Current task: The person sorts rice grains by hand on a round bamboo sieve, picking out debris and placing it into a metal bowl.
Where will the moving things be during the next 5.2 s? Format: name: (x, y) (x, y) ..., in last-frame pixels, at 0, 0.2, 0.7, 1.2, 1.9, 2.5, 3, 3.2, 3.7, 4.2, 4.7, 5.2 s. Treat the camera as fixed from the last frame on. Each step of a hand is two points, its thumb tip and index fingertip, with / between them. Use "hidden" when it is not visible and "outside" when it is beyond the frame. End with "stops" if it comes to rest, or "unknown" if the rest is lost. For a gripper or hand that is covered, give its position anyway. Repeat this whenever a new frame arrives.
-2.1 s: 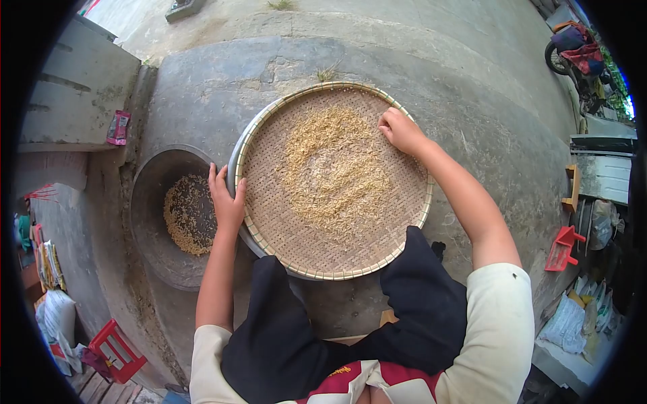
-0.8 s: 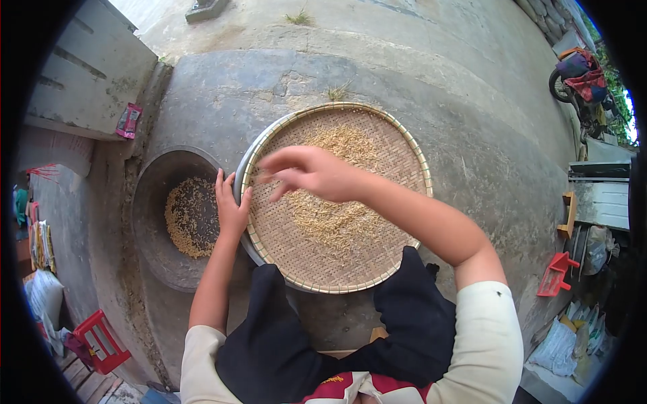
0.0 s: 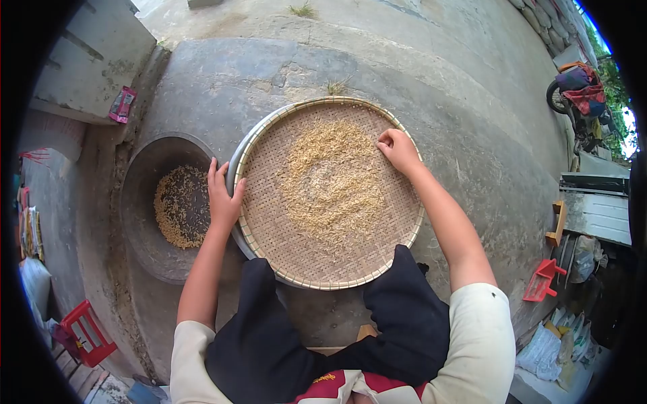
round woven bamboo sieve: (330, 193) (330, 193) (330, 193) (330, 193) (330, 193) (330, 193) (330, 193) (330, 193) (332, 192) (312, 182) (336, 176) (314, 179)
right hand: (378, 145)/(382, 141) (377, 143)/(381, 142) (373, 132)/(377, 133) (250, 162)/(246, 150) (397, 158)/(393, 159) (390, 171)/(386, 174) (388, 175)/(383, 179) (393, 175)/(388, 178) (417, 175)/(426, 157) (410, 169)/(418, 148) (424, 151)/(430, 144) (415, 157)/(418, 158)

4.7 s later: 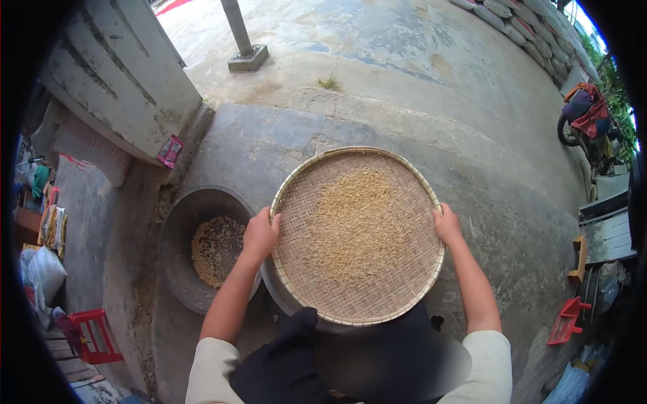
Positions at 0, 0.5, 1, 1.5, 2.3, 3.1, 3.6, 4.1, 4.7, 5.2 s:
round woven bamboo sieve: (357, 236) (338, 238) (364, 235) (342, 236) (351, 243) (335, 243) (342, 241) stops
left hand: (272, 214)/(265, 216) (254, 203)/(252, 200) (274, 206)/(271, 201) (256, 207)/(251, 201) (272, 230)/(267, 223) (255, 227)/(251, 221) (265, 236)/(258, 230) (299, 225)/(300, 212) (299, 225)/(296, 220) (227, 235)/(225, 231)
right hand: (433, 211)/(439, 204) (423, 216)/(426, 218) (443, 203)/(449, 208) (431, 213)/(437, 213) (425, 220)/(435, 220) (415, 225)/(422, 224) (417, 223)/(425, 221) (418, 222)/(423, 210) stops

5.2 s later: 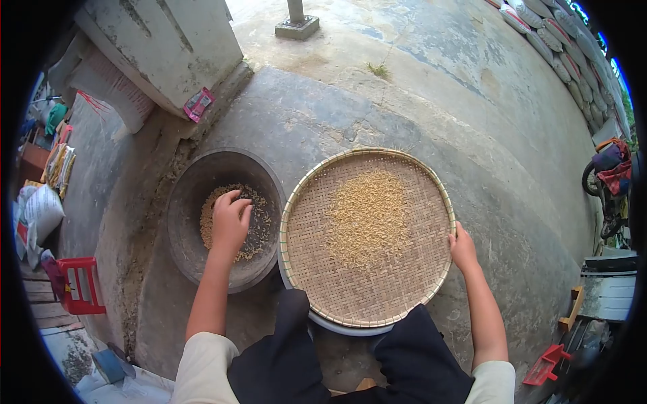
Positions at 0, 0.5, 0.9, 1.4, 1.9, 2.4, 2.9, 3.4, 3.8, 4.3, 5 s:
left hand: (249, 209)/(247, 203) (320, 207)/(318, 201) (316, 205)/(315, 202) (330, 207)/(326, 202) (321, 203)/(320, 200) (265, 206)/(266, 196) (323, 213)/(322, 209) (323, 213)/(321, 210) (323, 214)/(321, 211) (323, 214)/(321, 210) (310, 215)/(308, 205)

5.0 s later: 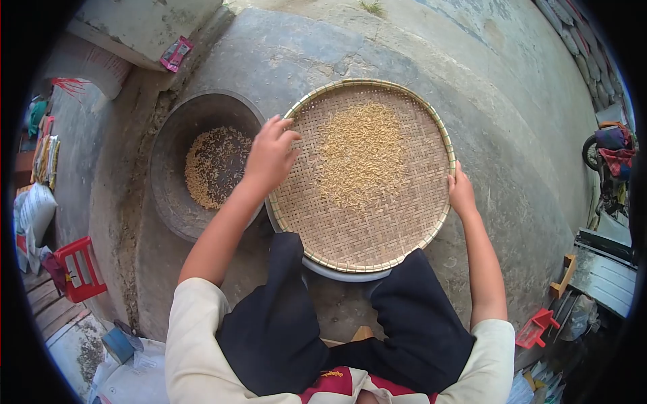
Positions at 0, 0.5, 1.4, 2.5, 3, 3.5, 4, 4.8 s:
left hand: (297, 150)/(294, 139) (314, 163)/(309, 154) (285, 156)/(281, 157) (318, 159)/(320, 154) (319, 158)/(319, 153) (213, 162)/(205, 167) (315, 157)/(318, 147) (328, 153)/(326, 151)

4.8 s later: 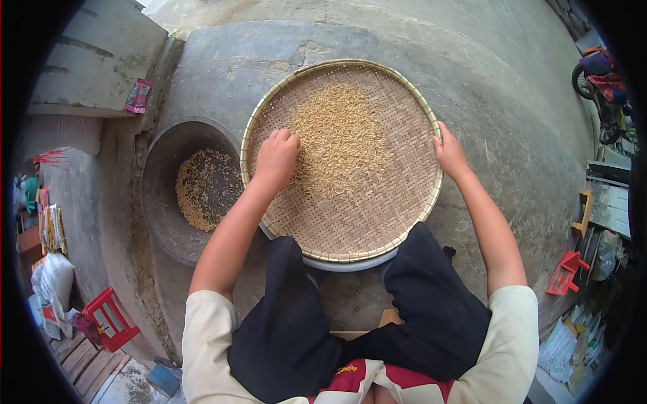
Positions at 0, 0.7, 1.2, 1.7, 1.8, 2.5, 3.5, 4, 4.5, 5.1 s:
left hand: (297, 148)/(294, 147) (201, 192)/(192, 185) (291, 154)/(286, 147) (292, 151)/(290, 148) (292, 151)/(290, 147) (292, 149)/(293, 143) (198, 197)/(195, 196) (284, 157)/(281, 149) (292, 152)/(284, 150) (222, 184)/(214, 175)

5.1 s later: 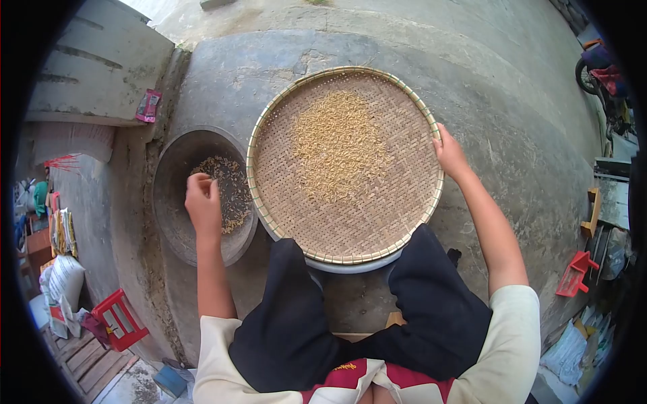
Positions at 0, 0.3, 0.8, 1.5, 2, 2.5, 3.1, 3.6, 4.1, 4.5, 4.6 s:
round woven bamboo sieve: (345, 165) (346, 165) (349, 164) (343, 165) (339, 166) (335, 167) (321, 176) (330, 171) (340, 168) stops
left hand: (228, 189)/(221, 180) (236, 176)/(215, 153) (259, 157)/(251, 143) (259, 159)/(253, 153) unknown
right hand: (434, 140)/(437, 123) (434, 140)/(438, 123) (388, 122)/(393, 113) (381, 114)/(385, 112) (379, 113)/(383, 111) (377, 111)/(382, 108) (243, 157)/(234, 145) (381, 118)/(382, 106) (361, 105)/(365, 98) stops

